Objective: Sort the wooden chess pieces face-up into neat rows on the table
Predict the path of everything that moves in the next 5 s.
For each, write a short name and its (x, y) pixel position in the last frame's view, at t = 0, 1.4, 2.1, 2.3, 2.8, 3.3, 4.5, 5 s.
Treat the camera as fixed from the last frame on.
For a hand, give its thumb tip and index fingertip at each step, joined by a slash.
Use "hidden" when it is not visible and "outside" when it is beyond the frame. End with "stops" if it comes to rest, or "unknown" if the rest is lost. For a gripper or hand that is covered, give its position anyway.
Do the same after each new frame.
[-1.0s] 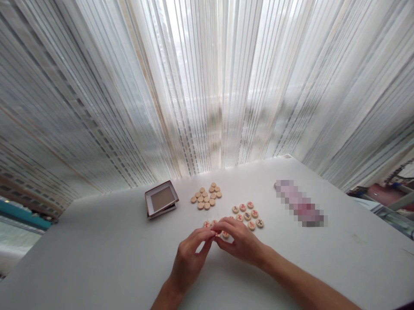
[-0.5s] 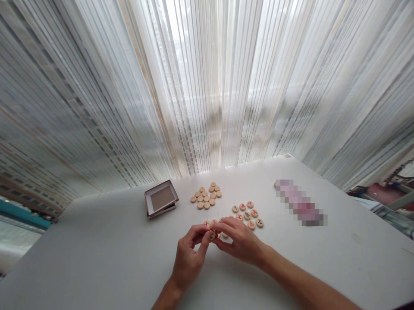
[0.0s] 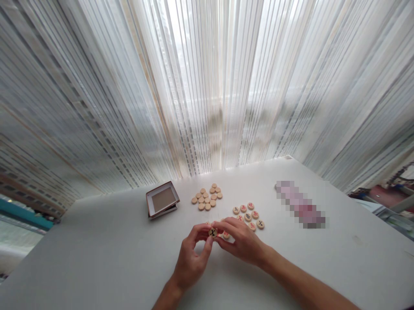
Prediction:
right hand: (217, 238)/(211, 226) (214, 243)/(211, 236) (215, 243)/(210, 235) (215, 242)/(211, 235) (217, 240)/(211, 231) (217, 239)/(211, 226) (220, 235)/(213, 229) (218, 238)/(213, 232)

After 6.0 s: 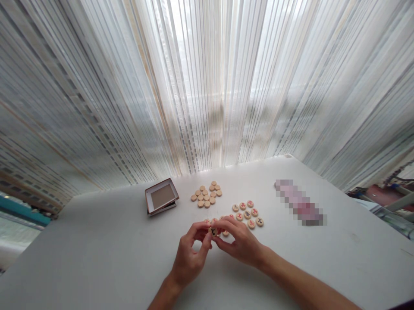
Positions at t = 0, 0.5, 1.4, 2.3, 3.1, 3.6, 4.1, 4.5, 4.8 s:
round wooden chess piece with dark character: (213, 232) (213, 229) (232, 205) (229, 209) stops
left hand: (212, 235)/(212, 227) (211, 235)/(211, 226) (205, 232)/(208, 226) (205, 232)/(208, 227) (202, 228)/(205, 224) (199, 223)/(202, 221) stops
right hand: (216, 237)/(211, 228) (218, 236)/(212, 226) (233, 202)/(231, 200) (228, 207)/(227, 207) (239, 205)/(231, 208) (245, 205)/(236, 210) stops

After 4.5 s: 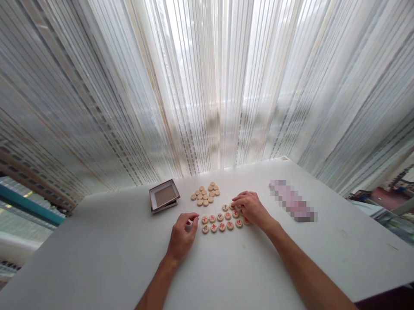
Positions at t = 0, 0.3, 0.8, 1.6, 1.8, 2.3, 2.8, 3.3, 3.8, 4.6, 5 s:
round wooden chess piece with dark character: (199, 202) (199, 202) (199, 202) (200, 202) (199, 202) (197, 204) (209, 213) (212, 221) (211, 221) (211, 218) (210, 217)
left hand: (197, 218)/(199, 216) (197, 218)/(199, 217) (198, 208)/(200, 201) (204, 204)/(208, 202) (202, 205)/(204, 201) (201, 204)/(200, 203) (211, 215)/(211, 213) (213, 224)/(212, 222) (210, 223)/(212, 220) stops
right hand: (241, 204)/(231, 207) (241, 201)/(232, 205) (239, 200)/(230, 199) (238, 198)/(231, 196) (238, 198)/(231, 196) (238, 198)/(230, 197) (225, 212)/(217, 208) (216, 226)/(210, 220) (215, 226)/(212, 222) (215, 224)/(211, 219) (215, 223)/(210, 219)

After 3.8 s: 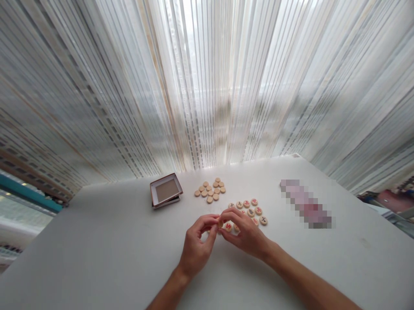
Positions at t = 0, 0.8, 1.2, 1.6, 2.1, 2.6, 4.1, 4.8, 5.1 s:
right hand: (223, 229)/(220, 225) (224, 227)/(219, 222) (224, 226)/(219, 222) (224, 225)/(219, 222) (223, 228)/(219, 219) (224, 228)/(217, 219) (221, 231)/(214, 221) (224, 227)/(214, 214) (225, 226)/(215, 212)

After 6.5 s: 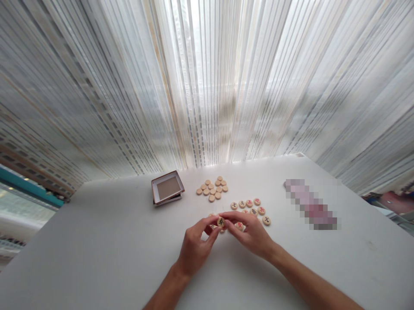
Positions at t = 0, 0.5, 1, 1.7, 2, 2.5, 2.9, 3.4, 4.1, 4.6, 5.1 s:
round wooden chess piece with dark character: (221, 222) (221, 225) (223, 220) (229, 200) (224, 201) (226, 204) stops
left hand: (219, 228)/(220, 218) (223, 232)/(224, 224) (226, 222)/(224, 217) (231, 202)/(233, 201) (226, 203)/(229, 199) (228, 202)/(228, 203) (229, 202)/(228, 202) (227, 201)/(228, 203) (215, 200)/(215, 197) (210, 197)/(211, 197) (219, 198)/(221, 199)
right hand: (225, 223)/(219, 216) (223, 225)/(222, 223) (228, 219)/(223, 216) (246, 198)/(242, 195) (245, 198)/(241, 197) (248, 195)/(244, 194) (248, 195)/(244, 193) (248, 195)/(244, 194) (244, 200)/(239, 199) stops

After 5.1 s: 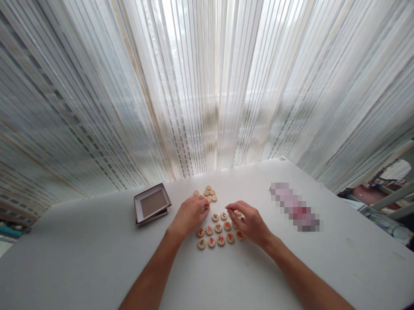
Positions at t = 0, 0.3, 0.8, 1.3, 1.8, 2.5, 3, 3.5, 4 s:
round wooden chess piece: hidden hidden (198, 208) (198, 208) (216, 213) (222, 211) (224, 208) stops
left hand: (207, 209)/(209, 210) (199, 209)/(200, 208) (199, 210)/(199, 209) (199, 211)/(200, 208) (217, 218)/(219, 213) (217, 216)/(218, 208) (201, 211)/(209, 208) (207, 210)/(209, 209) (205, 208)/(209, 201)
right hand: (231, 212)/(226, 210) (231, 212)/(226, 210) (231, 212)/(226, 210) (231, 212)/(226, 210) (226, 220)/(220, 213) (227, 215)/(222, 212) (229, 212)/(224, 209) stops

